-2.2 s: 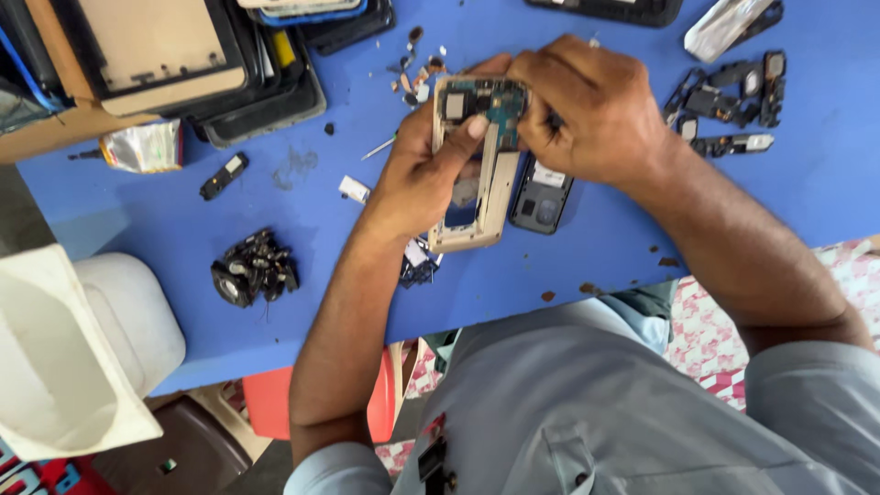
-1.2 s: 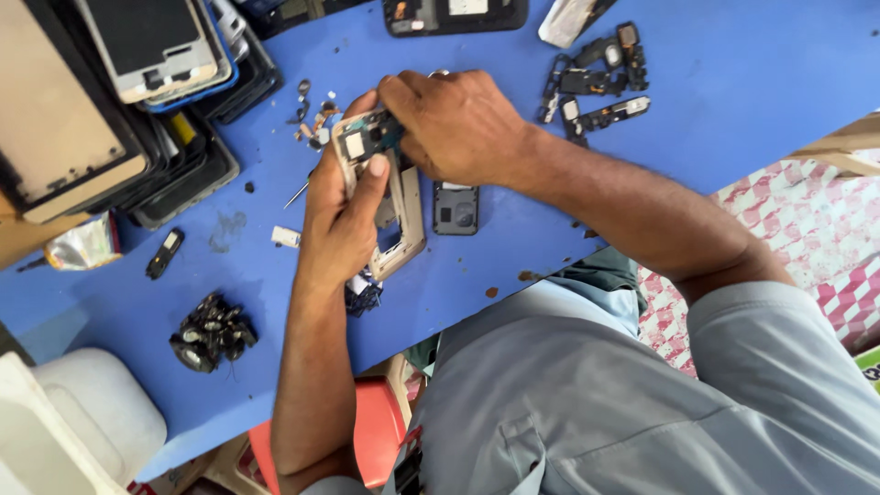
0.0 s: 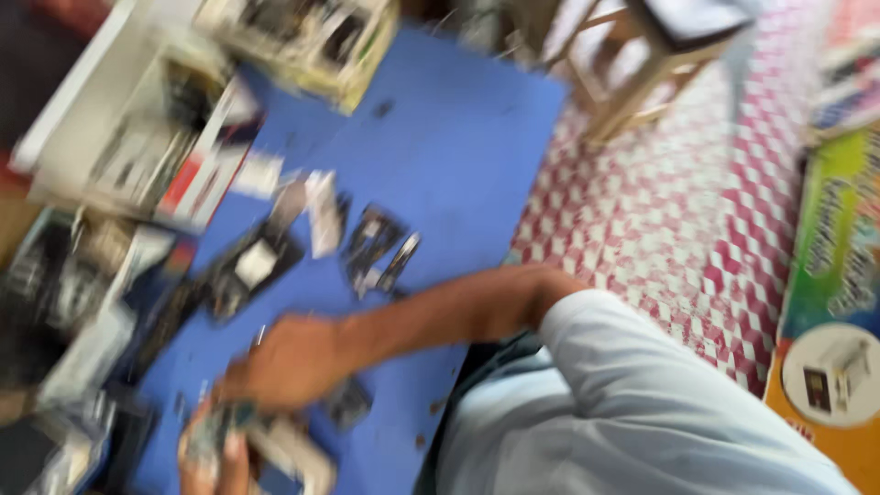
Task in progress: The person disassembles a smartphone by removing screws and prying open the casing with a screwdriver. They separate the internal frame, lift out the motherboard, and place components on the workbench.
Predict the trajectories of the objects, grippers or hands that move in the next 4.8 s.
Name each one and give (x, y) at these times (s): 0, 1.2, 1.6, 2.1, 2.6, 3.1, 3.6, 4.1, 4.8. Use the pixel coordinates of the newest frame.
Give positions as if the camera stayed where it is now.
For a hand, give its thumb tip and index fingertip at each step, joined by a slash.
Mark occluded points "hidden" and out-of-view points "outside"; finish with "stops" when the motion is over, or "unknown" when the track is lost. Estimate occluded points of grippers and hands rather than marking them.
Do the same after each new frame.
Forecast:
gold smartphone frame with circuit board: (261, 451) (205, 494) outside outside outside (219, 462) (234, 455) (242, 439) (251, 434)
green and black screwdriver: hidden (227, 434) (182, 349) (236, 330) (231, 384) (211, 413) (209, 415) (207, 414) (214, 418)
left hand: (245, 403)/(227, 377) (132, 490)/(108, 468) outside outside outside (179, 440)/(149, 444) (183, 439)/(163, 435) (196, 425)/(174, 425) (209, 418)/(184, 425)
right hand: (255, 412)/(229, 394) (263, 394)/(238, 407) (234, 316)/(200, 318) (286, 316)/(269, 319) (241, 353)/(283, 350) (249, 383)/(206, 390) (251, 390)/(207, 393) stops

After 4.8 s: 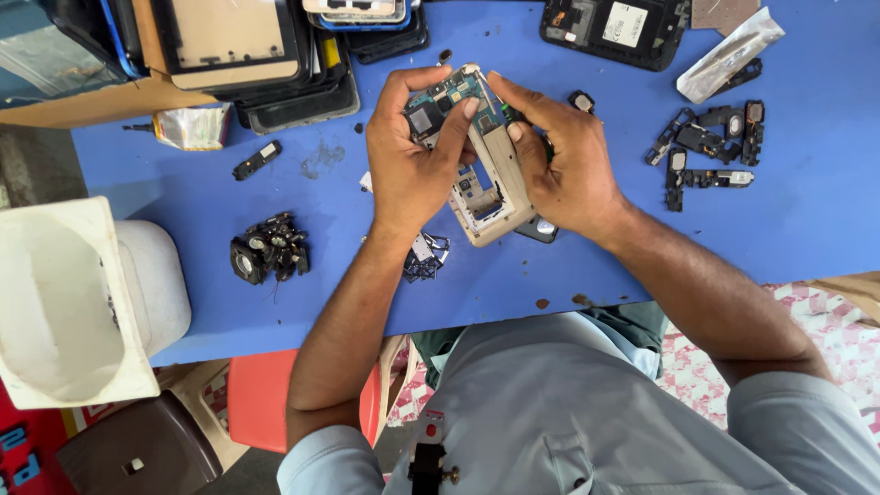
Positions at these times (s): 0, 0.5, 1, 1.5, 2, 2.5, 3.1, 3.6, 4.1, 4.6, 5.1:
gold smartphone frame with circuit board: (472, 155) (462, 166) (448, 181) (417, 204) (425, 203) (425, 207) (422, 211) (433, 207) (430, 203) (457, 187) (474, 185)
green and black screwdriver: (514, 118) (523, 114) (522, 120) (516, 134) (520, 139) (522, 144) (522, 146) (526, 147) (522, 143) (546, 140) (569, 152)
left hand: (471, 100)/(451, 77) (460, 102)/(448, 78) (459, 112)/(449, 93) (441, 129)/(442, 106) (453, 136)/(449, 119) (453, 133)/(455, 115) (453, 142)/(454, 122) (467, 146)/(454, 126) (460, 147)/(447, 126) (485, 151)/(470, 128) (502, 172)/(480, 139)
right hand: (516, 124)/(497, 79) (529, 121)/(503, 77) (523, 128)/(497, 95) (519, 144)/(490, 109) (548, 155)/(497, 114) (542, 157)/(503, 112) (547, 150)/(500, 115) (550, 157)/(502, 122) (550, 155)/(497, 126) (547, 147)/(519, 117) (520, 187)/(552, 149)

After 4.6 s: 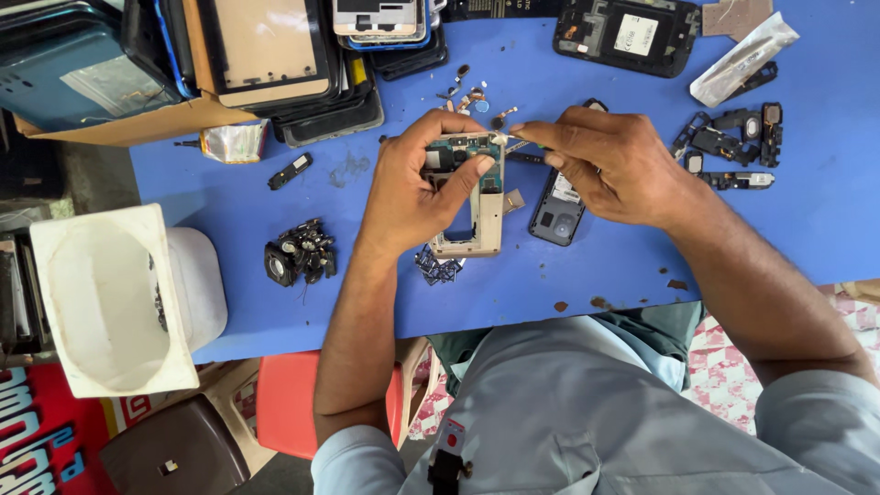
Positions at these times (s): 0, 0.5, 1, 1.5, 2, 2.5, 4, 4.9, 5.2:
gold smartphone frame with circuit board: (466, 193) (482, 190) (495, 197) (483, 192) (456, 139) (461, 161) (466, 201) (502, 44) (476, 132)
green and black screwdriver: (553, 146) (575, 157) (596, 169) (567, 155) (591, 165) (568, 157) hidden (566, 175) (555, 218)
left hand: (492, 158)/(478, 136) (509, 177)/(487, 146) (516, 209)/(506, 167) (492, 198)/(484, 176) (476, 183)/(467, 189) (474, 195)/(480, 187) (499, 214)/(471, 142) (539, 161)/(450, 36) (546, 180)/(436, 64)
right hand: (554, 153)/(525, 125) (527, 191)/(559, 154) (520, 220)/(560, 194) (565, 181)/(510, 175) (567, 172)/(535, 159) (563, 186)/(528, 181) (508, 243)/(509, 189) (617, 48)/(591, 99) (572, 104)/(546, 130)

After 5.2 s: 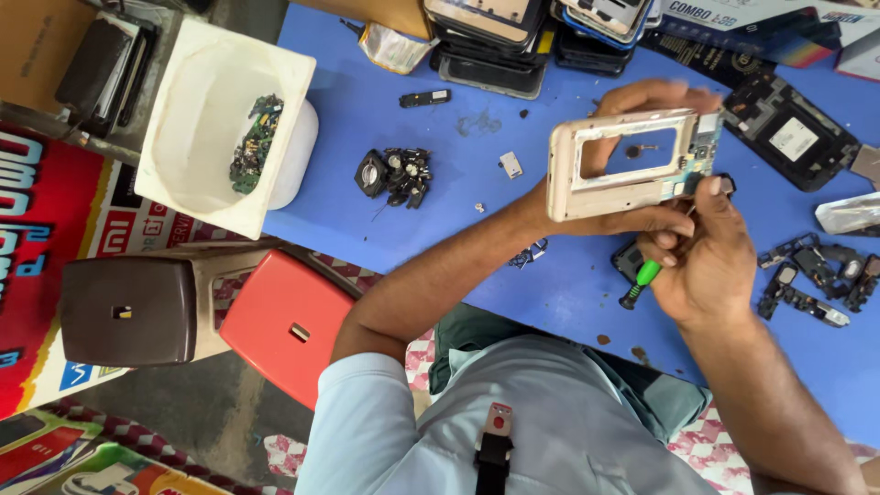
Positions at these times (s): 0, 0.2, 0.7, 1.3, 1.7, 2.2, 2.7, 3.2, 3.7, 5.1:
gold smartphone frame with circuit board: (635, 162) (608, 145) (566, 118) (551, 112) (553, 115) (559, 134) (562, 138) (545, 114) (546, 119) (559, 123)
green and black screwdriver: (650, 269) (660, 261) (658, 204) (669, 206) (677, 208) (674, 191) (661, 199) (657, 198) (677, 204) (709, 187)
left hand: (690, 230)/(675, 87) (672, 196)/(641, 101) (602, 132)/(578, 89) (570, 101)/(571, 89) (581, 109)/(567, 89) (609, 126)/(567, 99) (616, 130)/(568, 102) (573, 98)/(576, 100) (594, 115)/(561, 92) (621, 136)/(575, 98)
right hand: (723, 180)/(683, 191) (689, 210)/(666, 190) (645, 211)/(650, 159) (660, 210)/(670, 165) (667, 208)/(676, 168) (666, 205)/(677, 151) (653, 203)/(674, 147) (646, 209)/(654, 155) (675, 211)/(663, 159) (704, 207)/(667, 164)

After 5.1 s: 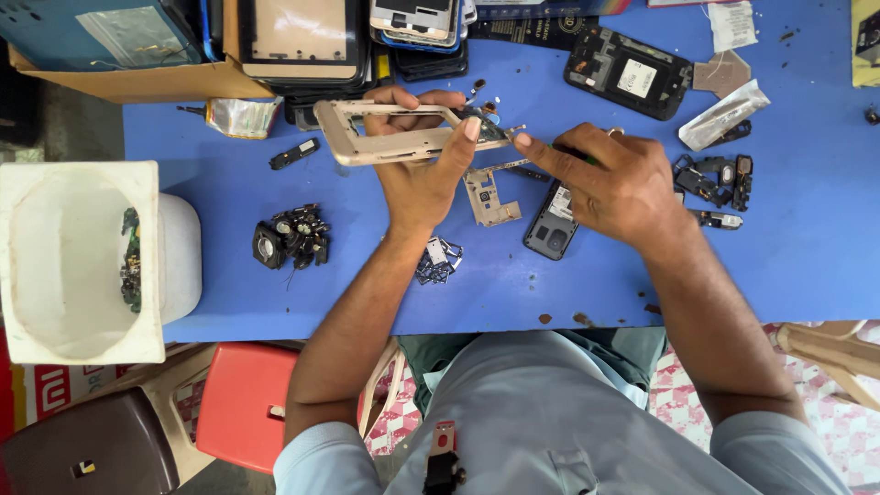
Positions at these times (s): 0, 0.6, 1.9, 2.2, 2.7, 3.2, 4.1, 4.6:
gold smartphone frame with circuit board: (410, 132) (416, 164) (487, 220) (495, 222) (439, 137) (463, 100) (469, 113) (464, 108)
green and black screwdriver: (567, 150) (589, 172) (562, 179) (561, 186) (567, 192) (595, 147) stops
left hand: (472, 126)/(415, 103) (503, 191)/(418, 121) (558, 237)/(501, 174) (567, 224)/(503, 171) (495, 173)/(443, 106) (492, 130)/(452, 101) (497, 139)/(472, 116) (488, 130)/(464, 106)
right hand: (572, 167)/(519, 142) (540, 178)/(545, 142) (555, 178)/(546, 148) (554, 182)/(547, 148) (516, 191)/(524, 162) (559, 156)/(537, 152) (563, 160)/(536, 157) (554, 155)/(535, 152)

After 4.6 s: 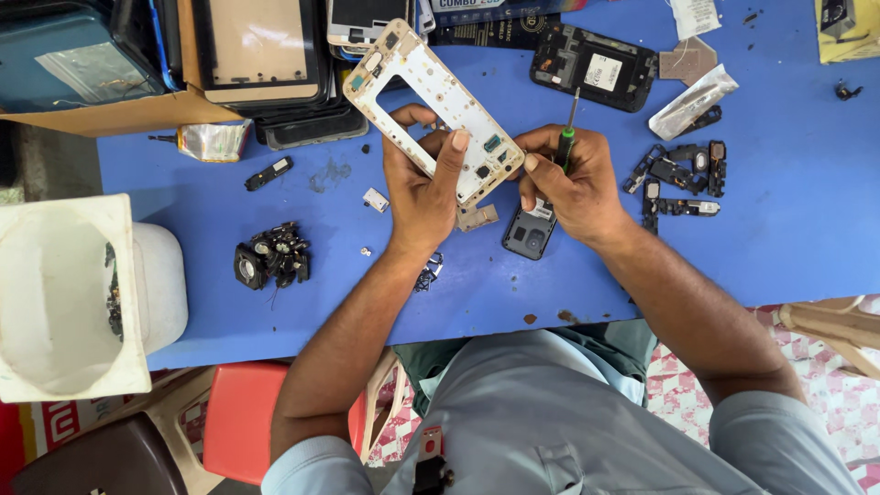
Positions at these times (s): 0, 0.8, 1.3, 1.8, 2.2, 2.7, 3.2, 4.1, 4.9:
gold smartphone frame with circuit board: (435, 115) (427, 120) (425, 119) (421, 118) (488, 159) (503, 242) (488, 194) (494, 142) (501, 130)
green and black screwdriver: (567, 142) (580, 136) (583, 145) (570, 146) (635, 124) (597, 156) (577, 143) (526, 156) (556, 166)
left hand: (459, 137)/(434, 114) (483, 155)/(429, 110) (484, 156)/(428, 112) (481, 152)/(427, 110) (512, 215)/(500, 150) (511, 183)/(556, 173) (486, 166)/(474, 99) (512, 176)/(466, 131) (483, 156)/(465, 114)
right hand: (528, 156)/(510, 154) (532, 153)/(520, 147) (517, 165)/(521, 156) (521, 161)/(516, 151) (592, 137)/(576, 136) (551, 166)/(542, 148) (537, 174)/(539, 137) (521, 183)/(502, 149) (561, 141)/(532, 128)

